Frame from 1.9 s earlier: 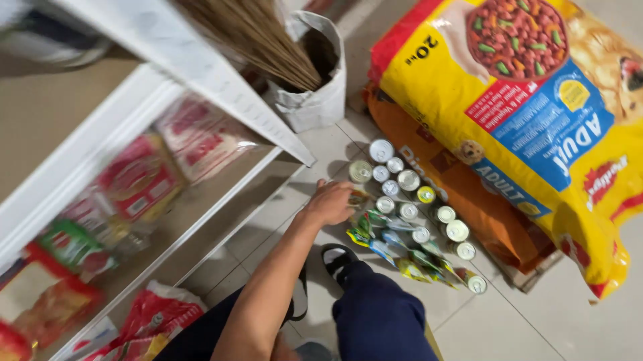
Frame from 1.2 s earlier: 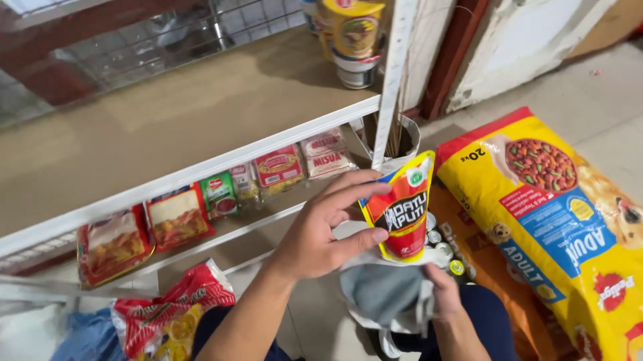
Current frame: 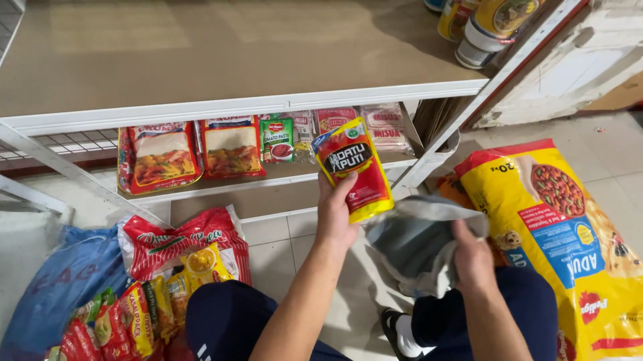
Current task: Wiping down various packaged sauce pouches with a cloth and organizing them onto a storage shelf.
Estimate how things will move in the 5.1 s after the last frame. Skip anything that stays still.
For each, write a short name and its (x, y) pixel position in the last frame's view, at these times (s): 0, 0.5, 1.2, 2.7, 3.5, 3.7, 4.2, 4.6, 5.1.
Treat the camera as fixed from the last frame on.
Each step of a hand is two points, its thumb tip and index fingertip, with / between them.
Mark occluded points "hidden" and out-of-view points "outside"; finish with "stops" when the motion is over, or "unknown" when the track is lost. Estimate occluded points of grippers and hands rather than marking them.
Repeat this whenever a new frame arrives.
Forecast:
red and yellow Datu Puti pouch: (353, 169) (382, 153) (368, 156) (370, 157) (376, 148) (378, 166) (383, 164) (379, 167) (372, 167)
grey and white cloth: (420, 241) (388, 199) (376, 182) (383, 195) (382, 200) (393, 160) (404, 145) (401, 148) (395, 157)
left hand: (352, 175)/(342, 157) (329, 160)/(383, 156) (313, 163)/(370, 147) (305, 167)/(371, 152) (310, 171)/(372, 151) (311, 168)/(376, 149) stops
right hand: (462, 218)/(450, 207) (377, 241)/(367, 188) (381, 224)/(360, 175) (399, 233)/(367, 195) (391, 232)/(363, 192) (400, 201)/(373, 165) (401, 181)/(386, 152) (401, 186)/(381, 156) (394, 197)/(374, 165)

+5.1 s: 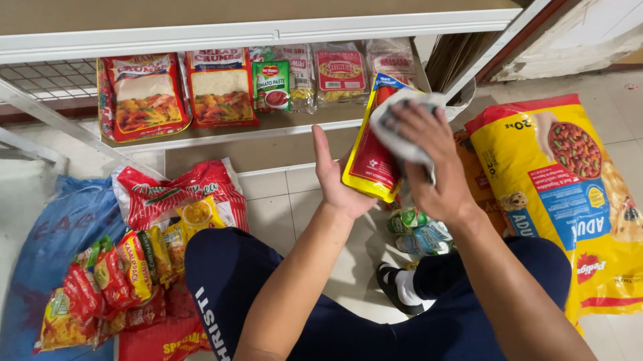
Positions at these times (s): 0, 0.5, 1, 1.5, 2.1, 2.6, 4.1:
red and yellow Datu Puti pouch: (378, 138) (380, 145) (391, 124) (399, 127) (375, 139) (386, 158) (410, 116)
grey and white cloth: (407, 128) (410, 135) (393, 166) (386, 185) (435, 171) (438, 170) (407, 168)
left hand: (312, 133)/(387, 121) (314, 135)/(387, 124) (312, 134)/(386, 123) (316, 136)/(391, 134) (358, 148)/(369, 118) (391, 170)/(386, 139) (326, 132)/(402, 131)
right hand: (397, 173)/(381, 135) (396, 175)/(378, 131) (381, 209)/(357, 156) (381, 228)/(356, 173) (468, 163)/(462, 145) (463, 181)/(445, 139) (387, 211)/(369, 157)

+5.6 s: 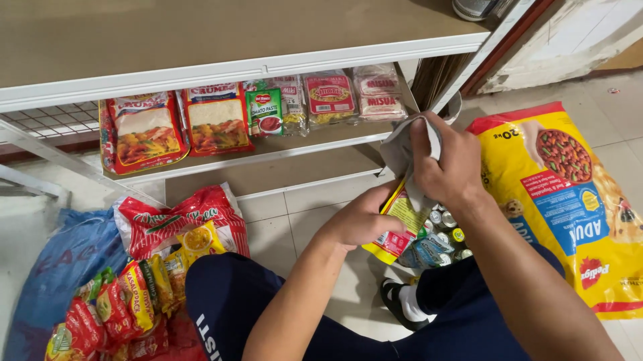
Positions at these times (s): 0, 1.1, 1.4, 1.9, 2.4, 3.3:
red and yellow Datu Puti pouch: (400, 219) (346, 163) (346, 167) (341, 167) (343, 161) (395, 208)
grey and white cloth: (410, 150) (383, 199) (390, 202) (385, 221) (435, 224) (440, 209)
left hand: (403, 228)/(422, 182) (354, 165)/(371, 163) (349, 166)/(355, 152) (348, 168)/(353, 150) (325, 164)/(353, 139) (406, 201)/(395, 191)
right hand: (425, 117)/(423, 124) (372, 245)/(363, 208) (393, 234)/(384, 198) (408, 232)/(381, 201) (500, 217)/(472, 199) (480, 186)/(447, 179)

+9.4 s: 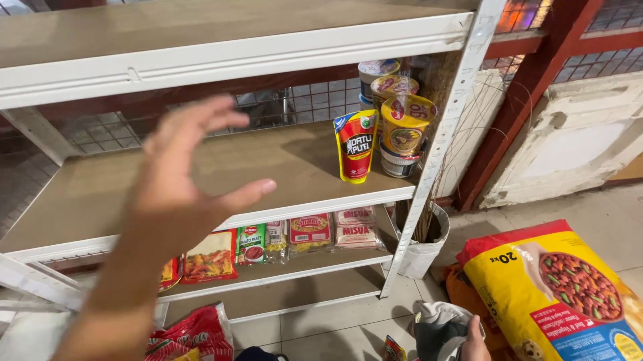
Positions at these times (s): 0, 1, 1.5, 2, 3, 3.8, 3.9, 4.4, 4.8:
red and yellow Datu Puti pouch: (394, 350) (394, 350) (332, 251) (342, 273) (361, 303) (322, 298) (328, 304) (334, 277) (328, 277)
grey and white cloth: (442, 331) hidden hidden outside outside outside (405, 333) (320, 331) (309, 348)
left hand: (271, 194)/(227, 104) (330, 251)/(324, 224) (323, 268)/(324, 257) (328, 298)/(328, 278) (312, 359)/(311, 323) (289, 299)/(315, 287) (282, 298)/(319, 288) (273, 300)/(326, 287) (258, 307)/(314, 297)

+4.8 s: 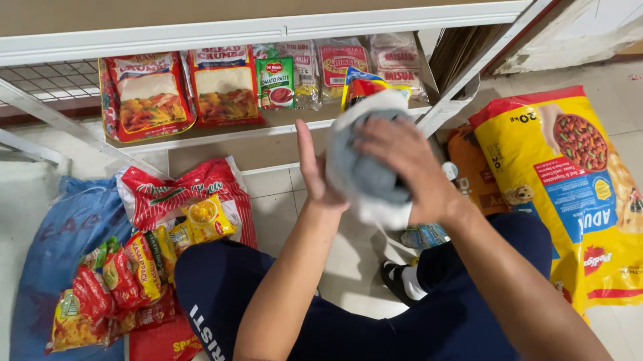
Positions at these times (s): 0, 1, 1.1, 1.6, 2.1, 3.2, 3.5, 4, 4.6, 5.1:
red and yellow Datu Puti pouch: (370, 105) (378, 122) (386, 114) (384, 112) (372, 146) (390, 114) (387, 115) (397, 118) (376, 134) (375, 149)
grey and white cloth: (372, 160) (382, 153) (366, 185) (377, 162) (389, 125) (379, 167) (367, 187) (388, 176) (412, 147) (405, 131)
left hand: (295, 126)/(366, 117) (312, 127)/(374, 117) (312, 125)/(375, 123) (312, 126)/(371, 122) (310, 128)/(368, 113) (314, 128)/(376, 127) (313, 127)/(381, 120) (319, 128)/(387, 121) (308, 124)/(372, 109) (314, 127)/(381, 116)
right hand: (368, 206)/(357, 146) (371, 192)/(371, 129) (366, 223)/(353, 157) (375, 200)/(365, 142) (376, 171)/(376, 113) (379, 210)/(370, 150) (372, 226)/(358, 166) (381, 216)/(372, 160) (432, 139)/(416, 118) (391, 184)/(381, 130)

